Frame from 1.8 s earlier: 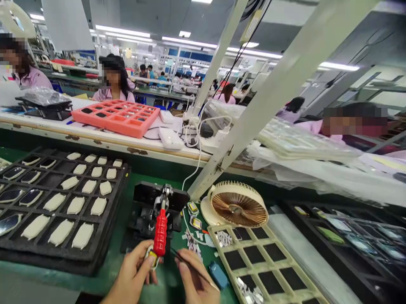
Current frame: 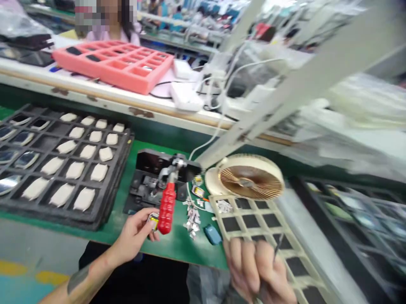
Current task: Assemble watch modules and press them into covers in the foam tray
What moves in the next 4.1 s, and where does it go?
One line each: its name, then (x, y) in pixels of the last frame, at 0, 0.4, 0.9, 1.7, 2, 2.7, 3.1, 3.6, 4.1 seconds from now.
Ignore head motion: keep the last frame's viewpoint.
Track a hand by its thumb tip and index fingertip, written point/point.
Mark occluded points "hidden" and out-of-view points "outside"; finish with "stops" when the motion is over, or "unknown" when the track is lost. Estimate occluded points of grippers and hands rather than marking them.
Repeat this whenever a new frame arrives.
watch module with yellow-edged battery: (154, 221) (157, 221) (155, 221) (156, 224) (155, 228) (157, 231) stops
black tweezers: (277, 250) (199, 223) (174, 214) stops
tiny adhesive pad: hidden hidden hidden hidden hidden hidden (237, 229) (176, 234) (166, 227)
left hand: (155, 217)/(159, 210) (156, 221)/(159, 210) (158, 227)/(158, 210) (156, 226)/(155, 218) (155, 232)/(156, 225) (157, 236)/(159, 229) (157, 236)/(159, 229) (161, 234)/(165, 230) (162, 235)/(164, 233)
right hand: (243, 242)/(237, 253) (196, 214)/(192, 205) (200, 232)/(196, 225) (239, 214)/(234, 212) (243, 221)/(237, 214) (229, 234)/(220, 231) (240, 227)/(233, 226) (177, 231)/(174, 228) (168, 225)/(165, 223)

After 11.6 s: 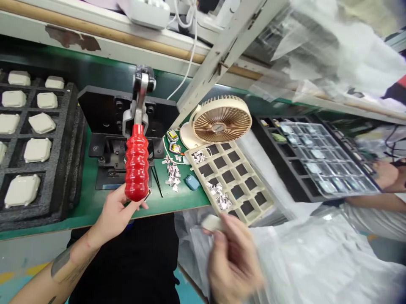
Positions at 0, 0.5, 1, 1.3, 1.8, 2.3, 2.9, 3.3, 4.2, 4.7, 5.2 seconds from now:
watch module with yellow-edged battery: (146, 195) (137, 189) (144, 189) (145, 192) (142, 194) (138, 197) (145, 197) (146, 197) (147, 196) (132, 191) (118, 202)
cream watch cover: (212, 223) (136, 187) (144, 191) (145, 193) (135, 199) (138, 197) (145, 195) (146, 196) (147, 194) (132, 190) (117, 201)
red toggle press handle: (136, 165) (136, 165) (136, 165) (136, 165) (136, 165) (127, 171) (126, 169) (126, 169) (126, 169) (148, 164) (160, 23)
left hand: (143, 196)/(144, 179) (142, 196)/(142, 173) (139, 195)/(142, 178) (139, 195)/(144, 184) (139, 200)/(145, 190) (145, 200)/(140, 191) (146, 202)/(144, 186) (146, 203)/(146, 188) (147, 201)/(148, 186) (132, 198)/(137, 180) (114, 208)/(117, 186)
right hand: (226, 237)/(233, 226) (145, 194)/(142, 185) (149, 194)/(147, 182) (149, 193)/(147, 189) (147, 197)/(145, 194) (114, 168)/(101, 148) (224, 115)/(241, 98) (224, 114)/(241, 100) (168, 174)/(182, 135) (131, 199)/(118, 172) (150, 189)/(140, 172)

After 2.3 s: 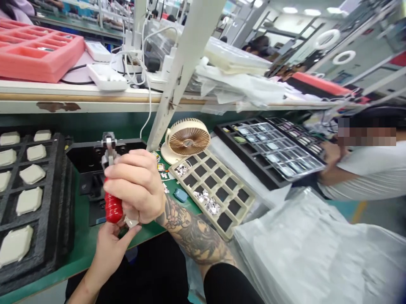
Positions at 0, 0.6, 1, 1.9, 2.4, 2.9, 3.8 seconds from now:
watch module with yellow-edged battery: (131, 221) (138, 220) (139, 220) (140, 219) (124, 216) (111, 231) (134, 206)
cream watch cover: (131, 221) (138, 219) (139, 218) (140, 217) (124, 216) (111, 230) (134, 206)
red toggle press handle: (114, 198) (111, 197) (111, 197) (111, 197) (127, 189) (119, 97) (119, 97)
left hand: (138, 222)/(132, 215) (139, 225)/(136, 210) (140, 226)/(138, 211) (141, 224)/(139, 209) (125, 224)/(127, 204) (108, 239)/(109, 215) (119, 204)/(123, 192)
right hand: (102, 199)/(89, 185) (188, 134)/(197, 119) (188, 133)/(198, 121) (143, 194)/(146, 164) (116, 221)/(104, 201) (137, 210)/(124, 197) (138, 213)/(133, 199)

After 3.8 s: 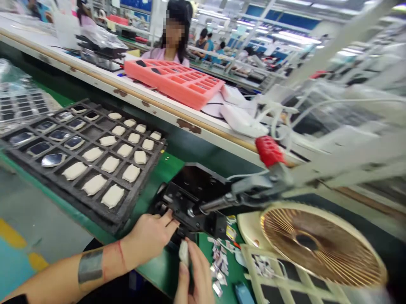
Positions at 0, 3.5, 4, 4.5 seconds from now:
watch module with yellow-edged battery: hidden (143, 239) (174, 248) (173, 251)
black tweezers: hidden (217, 286) (195, 264) (224, 291)
left hand: (168, 231)/(177, 224) (151, 245)/(157, 228) (177, 255)/(180, 236) (176, 258)/(179, 238)
right hand: (185, 265)/(187, 244) (209, 284)/(206, 285) (192, 268)/(195, 263) (190, 269)/(192, 265)

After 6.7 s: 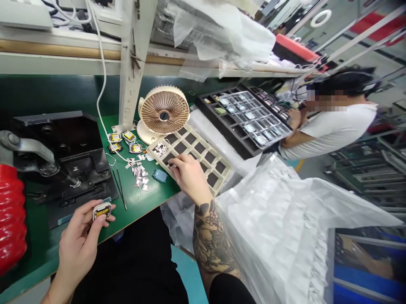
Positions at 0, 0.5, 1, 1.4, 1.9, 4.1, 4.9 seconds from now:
cream watch cover: hidden hidden hidden hidden hidden (316, 244) (101, 209)
tiny adhesive pad: hidden (166, 159) (119, 197) (116, 200) hidden hidden hidden
left hand: (103, 212)/(101, 201) (102, 212)/(100, 200) (111, 216)/(116, 209) (108, 216)/(115, 210) (112, 216)/(115, 216) (109, 217)/(99, 199) (97, 213)/(101, 195)
right hand: (173, 166)/(168, 165) (172, 162)/(168, 165) (118, 193)/(119, 197) (116, 198)/(113, 199) (114, 205)/(110, 208) (294, 234)/(319, 229) (110, 208)/(103, 199)

